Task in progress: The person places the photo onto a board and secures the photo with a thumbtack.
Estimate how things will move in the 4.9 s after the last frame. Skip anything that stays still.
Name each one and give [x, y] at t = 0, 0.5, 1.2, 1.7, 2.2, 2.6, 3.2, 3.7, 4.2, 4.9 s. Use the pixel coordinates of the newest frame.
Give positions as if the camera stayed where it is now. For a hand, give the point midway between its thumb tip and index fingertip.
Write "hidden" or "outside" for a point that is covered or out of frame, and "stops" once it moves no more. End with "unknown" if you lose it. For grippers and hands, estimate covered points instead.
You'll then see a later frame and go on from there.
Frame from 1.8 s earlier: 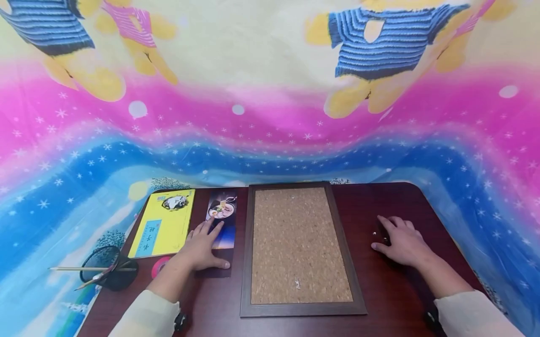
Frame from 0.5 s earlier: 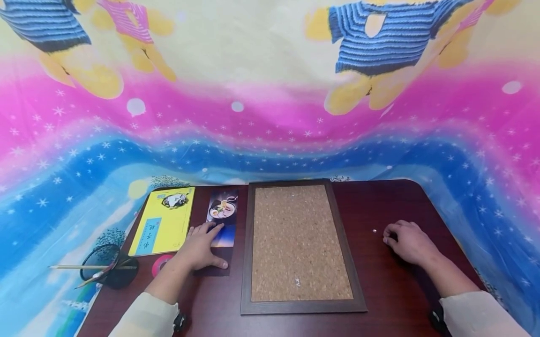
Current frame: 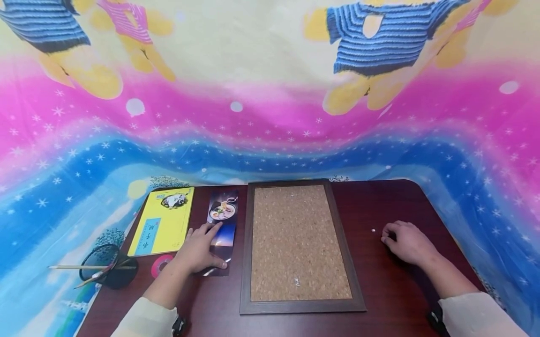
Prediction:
sunset landscape photo: [218, 250] [218, 246] [220, 238] [224, 232] [229, 230] [236, 227] [247, 225] [255, 223] [262, 220] [269, 216]
left hand: [226, 244] [225, 241] [226, 232] [231, 225] [238, 223] [244, 221] [254, 217] [262, 216] [269, 214] [277, 209]
right hand: [387, 240] [386, 236] [378, 231] [371, 225] [360, 222] [352, 220] [341, 217] [333, 215] [325, 212] [315, 206]

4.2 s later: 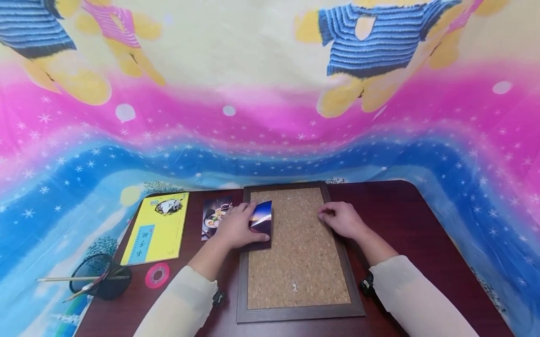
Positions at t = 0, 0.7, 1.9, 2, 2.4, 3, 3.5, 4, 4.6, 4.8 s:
sunset landscape photo: [258, 225] [265, 220] [274, 216] stops
small white thumbtack: hidden hidden hidden hidden [295, 201] [283, 196] [279, 195] [272, 195] stops
left hand: [265, 219] [273, 213] [282, 210] stops
right hand: [322, 215] [311, 209] [303, 203] [302, 203] [296, 202] [286, 198] [281, 196] [274, 195] stops

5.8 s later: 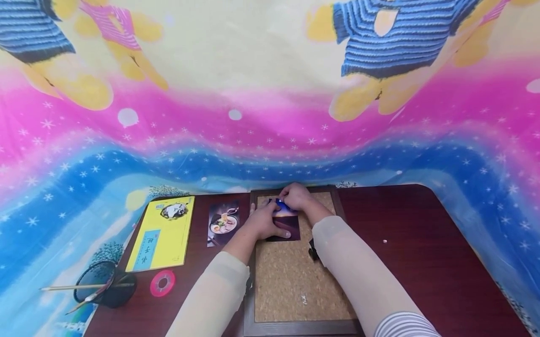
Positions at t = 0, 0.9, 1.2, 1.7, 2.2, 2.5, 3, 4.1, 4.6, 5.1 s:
right hand: [282, 199] [283, 199] [282, 197] [282, 198] [282, 198] [282, 198] [282, 199] [288, 198] [296, 199] [314, 206]

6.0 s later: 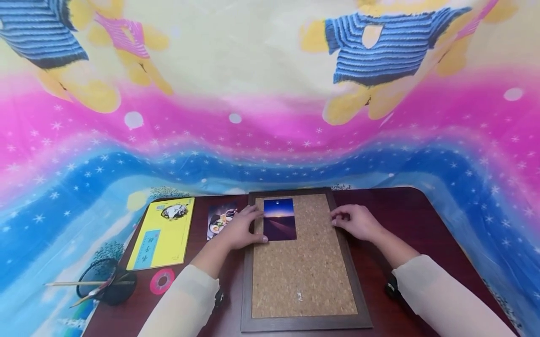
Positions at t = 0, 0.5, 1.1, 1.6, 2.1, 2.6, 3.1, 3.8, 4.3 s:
left hand: [267, 225] [245, 227] [228, 227] stops
right hand: [335, 220] [350, 227] [366, 232] [378, 239] [382, 245] [382, 242] stops

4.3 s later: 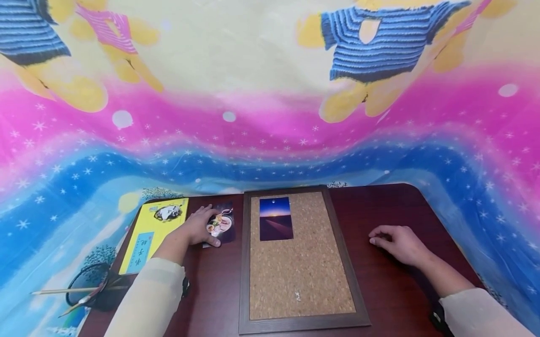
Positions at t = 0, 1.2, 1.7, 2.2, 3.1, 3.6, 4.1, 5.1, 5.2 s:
noodle bowl photo: [219, 224] [216, 221] [217, 219] [221, 222] [234, 231] [243, 237] [254, 244] [271, 260] [273, 261]
left hand: [223, 227] [219, 223] [221, 222] [225, 225] [237, 233] [247, 239] [257, 246] [273, 262] [275, 263]
right hand: [375, 240] [376, 236] [372, 234] [364, 234] [352, 237] [347, 241] [341, 243] [327, 249] [325, 249]

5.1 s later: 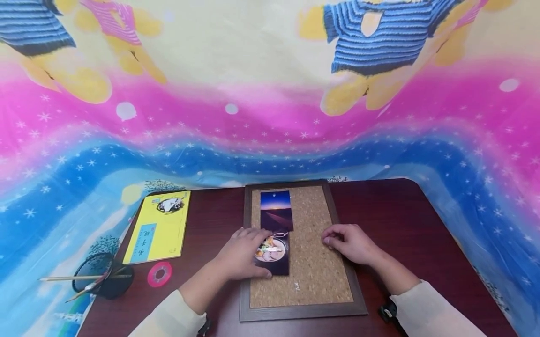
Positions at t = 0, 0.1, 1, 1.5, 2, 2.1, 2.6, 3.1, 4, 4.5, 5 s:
noodle bowl photo: [272, 251] [274, 252] [286, 261] [292, 263] stops
small white thumbtack: hidden hidden hidden hidden hidden hidden [302, 237] [293, 237] stops
left hand: [274, 254] [275, 255] [289, 264] [296, 267] stops
right hand: [327, 241] [325, 242] [320, 240] [317, 240] [313, 238] [312, 238] [305, 236] [296, 237] [292, 237] [292, 238] [296, 236]

